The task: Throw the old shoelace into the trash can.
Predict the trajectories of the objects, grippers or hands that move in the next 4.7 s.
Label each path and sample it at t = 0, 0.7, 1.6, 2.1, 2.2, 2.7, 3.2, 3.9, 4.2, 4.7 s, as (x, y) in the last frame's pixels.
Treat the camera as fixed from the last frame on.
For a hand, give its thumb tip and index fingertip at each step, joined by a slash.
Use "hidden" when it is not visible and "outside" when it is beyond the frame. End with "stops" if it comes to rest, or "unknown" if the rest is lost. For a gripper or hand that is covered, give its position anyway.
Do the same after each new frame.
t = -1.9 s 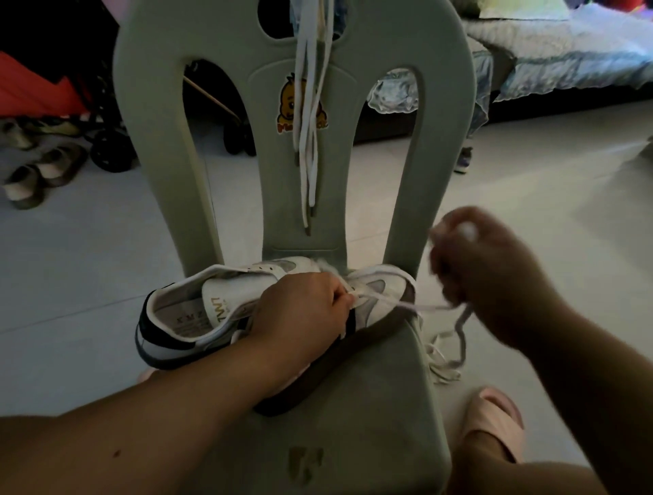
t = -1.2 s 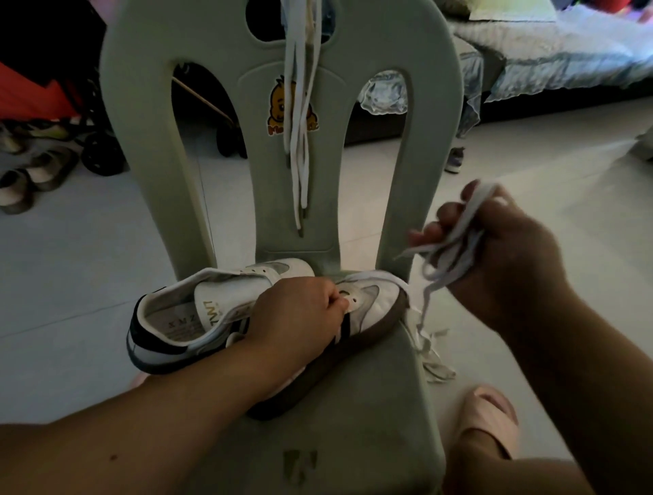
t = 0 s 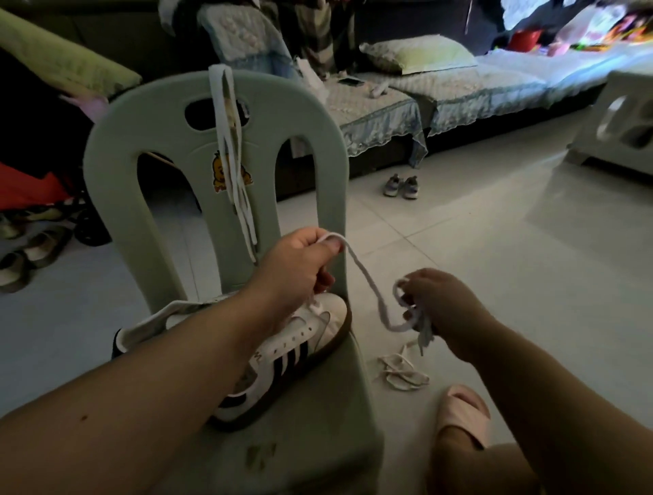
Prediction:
worn off-white shoelace: (386, 311) (483, 213) (465, 328) (416, 315) (415, 316) (426, 314) (454, 302) (546, 245) (584, 345) (494, 263)
worn off-white shoelace: (403, 371) (403, 371) (403, 371) (403, 371) (403, 371) (416, 370) (505, 308) outside (640, 355) (518, 280)
left hand: (333, 236)/(345, 253) (367, 168)/(400, 203) (474, 295)/(487, 314) (418, 303)/(426, 313) (417, 305)/(426, 314) (430, 309)/(436, 321) (458, 269)/(471, 284) (577, 157)/(602, 189) (629, 238)/outside (410, 101)/(464, 106)
right hand: (400, 285)/(395, 284) (463, 194)/(466, 222) (457, 263)/(455, 256) (422, 371)/(422, 370) (420, 377)/(420, 369) (421, 365)/(423, 367) (474, 274)/(473, 276) (602, 165)/(604, 195) (589, 177)/(591, 153) (511, 334)/(483, 343)

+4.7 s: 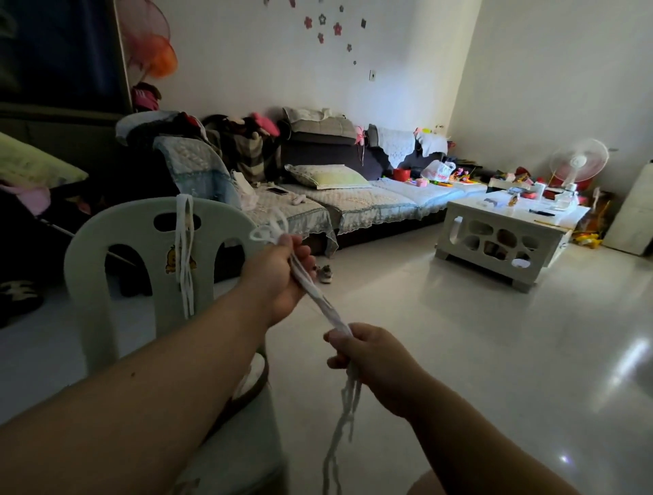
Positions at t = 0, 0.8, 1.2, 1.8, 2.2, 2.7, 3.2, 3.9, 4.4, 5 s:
worn off-white shoelace: (321, 301) (341, 313) (342, 316) (368, 322) (394, 294) (350, 361) (318, 331) (418, 203) (599, 110) (620, 129)
worn off-white shoelace: (325, 305) (346, 314) (353, 320) (374, 330) (403, 303) (354, 368) (321, 328) (423, 200) (609, 106) (627, 126)
left hand: (288, 237)/(305, 242) (385, 339)/(364, 310) (320, 316)/(336, 312) (352, 328)/(358, 319) (349, 395)/(361, 405) (331, 337)/(358, 341) (317, 344)/(325, 325) (414, 209)/(422, 205) (595, 114)/(585, 101) (615, 131)/(615, 124)
right hand: (328, 329)/(322, 339) (329, 220)/(324, 239) (380, 270)/(381, 276) (369, 296)/(353, 298) (403, 255)/(390, 262) (332, 340)/(345, 334) (306, 333)/(305, 327) (414, 200)/(420, 202) outside outside

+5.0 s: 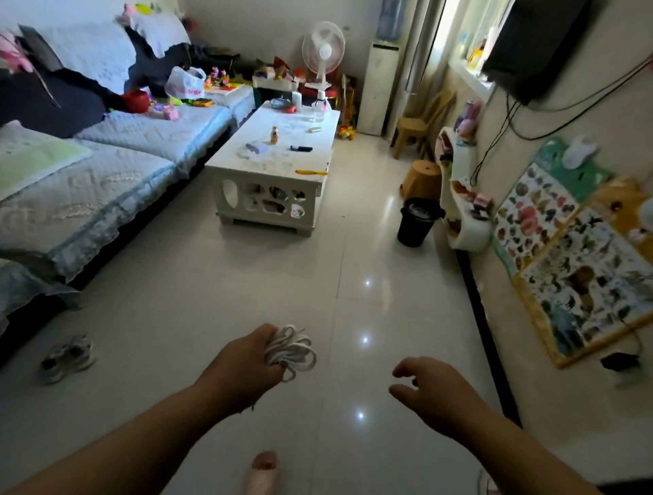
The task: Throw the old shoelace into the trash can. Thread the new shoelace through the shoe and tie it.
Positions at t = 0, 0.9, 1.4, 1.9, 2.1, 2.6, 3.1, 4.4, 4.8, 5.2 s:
worn off-white shoelace: (289, 350) (417, 167) (433, 138) (440, 134) (441, 140) (433, 178) (426, 192) hidden hidden hidden
worn off-white shoelace: (294, 353) (420, 168) (435, 139) (442, 134) (443, 140) (434, 178) (426, 193) hidden hidden hidden
left hand: (283, 360)/(282, 346) (415, 170)/(415, 166) (430, 140)/(431, 136) (438, 135)/(438, 133) (439, 139)/(438, 140) (431, 177)/(429, 178) (422, 193)/(423, 193) (397, 123)/(393, 123) (371, 152)/(363, 153) (361, 195)/(350, 198)
right hand: (387, 385)/(389, 370) (458, 180)/(459, 183) (456, 152)/(456, 155) (458, 142)/(458, 145) (456, 146)/(456, 148) (443, 179)/(442, 181) (434, 195)/(435, 198) (408, 128)/(401, 130) (377, 151)/(368, 154) (348, 183)/(335, 189)

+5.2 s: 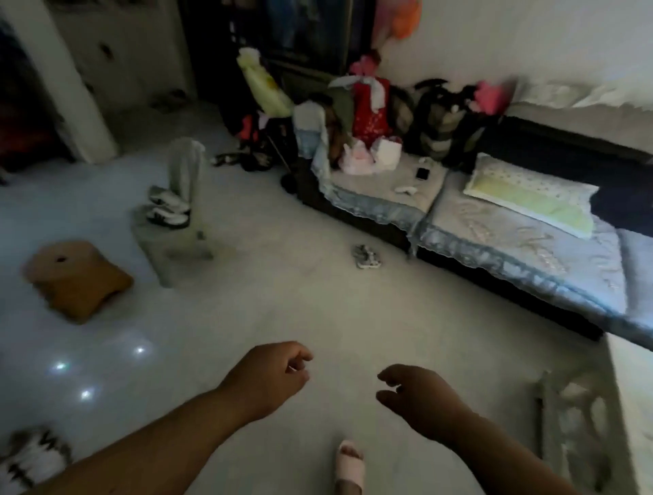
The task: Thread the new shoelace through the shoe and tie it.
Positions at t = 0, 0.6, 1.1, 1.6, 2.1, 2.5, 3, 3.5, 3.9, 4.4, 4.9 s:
left hand: (308, 370)/(314, 355) (227, 240)/(227, 233) (141, 206)/(141, 202) (91, 161)/(92, 163) (95, 118)/(97, 118) (122, 114)/(127, 116) (133, 120)/(140, 122) (132, 117)/(140, 119) (135, 114)/(144, 116) (140, 115)/(148, 118) (173, 156)/(184, 153)
right hand: (376, 393)/(376, 374) (293, 234)/(290, 232) (199, 202)/(200, 202) (140, 163)/(145, 166) (132, 125)/(135, 129) (154, 125)/(158, 129) (154, 128)/(161, 133) (158, 126)/(164, 131) (157, 122)/(164, 126) (156, 119)/(160, 123) (190, 141)/(198, 141)

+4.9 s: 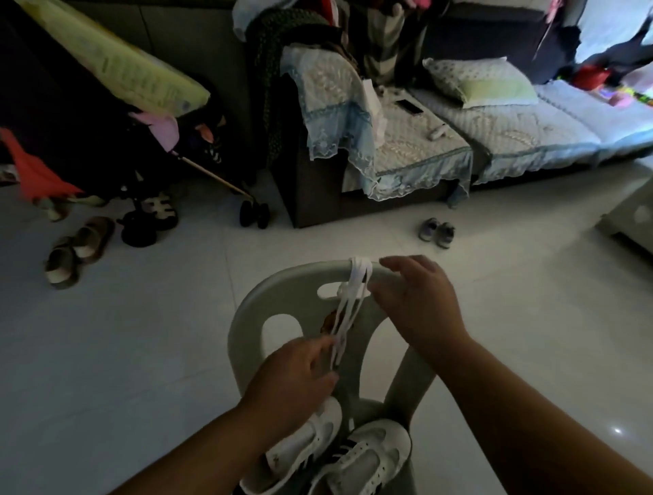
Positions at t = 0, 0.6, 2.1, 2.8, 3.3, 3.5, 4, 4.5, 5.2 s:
pair of new white shoelaces: (350, 304) (354, 284) outside (340, 446) (340, 442) (346, 448) (346, 440) (346, 417) (351, 408)
left hand: (339, 368)/(340, 328) (383, 320)/(351, 283) outside (339, 425)/(334, 432) (332, 417)/(334, 426) (342, 427)/(338, 433) (336, 421)/(337, 431) (323, 410)/(331, 420) (340, 422)/(346, 425)
right hand: (370, 283)/(378, 261) (346, 256)/(361, 266) outside (336, 441)/(333, 433) (339, 437)/(332, 430) (343, 442)/(343, 429) (340, 439)/(333, 428) (372, 407)/(365, 413) (359, 428)/(353, 429)

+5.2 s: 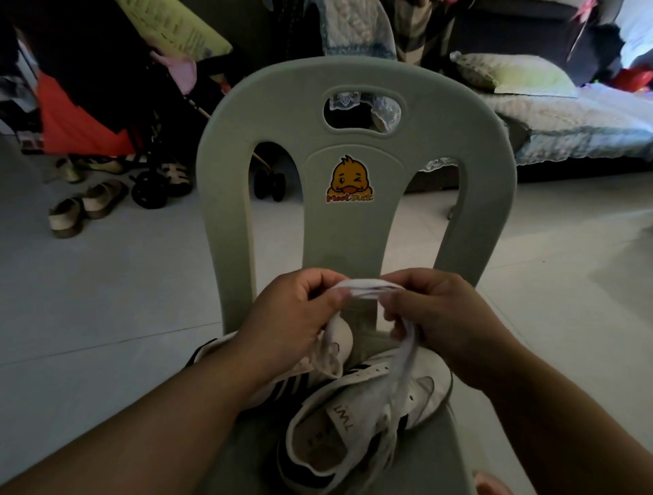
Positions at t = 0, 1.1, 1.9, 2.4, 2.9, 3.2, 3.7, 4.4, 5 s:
pair of new white shoelaces: (365, 291) (340, 348) (352, 313) (383, 199) (402, 416) (499, 459) (499, 410) (554, 313) (399, 417)
left hand: (347, 282)/(356, 289) (347, 295)/(373, 293) (265, 257)/(291, 254) (44, 218)/(61, 240) (151, 330)/(177, 365) (388, 467)/(395, 373) (343, 362)/(409, 367) (413, 243)/(440, 325) (79, 84)/(96, 119)
right hand: (376, 293)/(367, 292) (360, 304)/(344, 329) (450, 258)/(434, 239) outside outside unknown

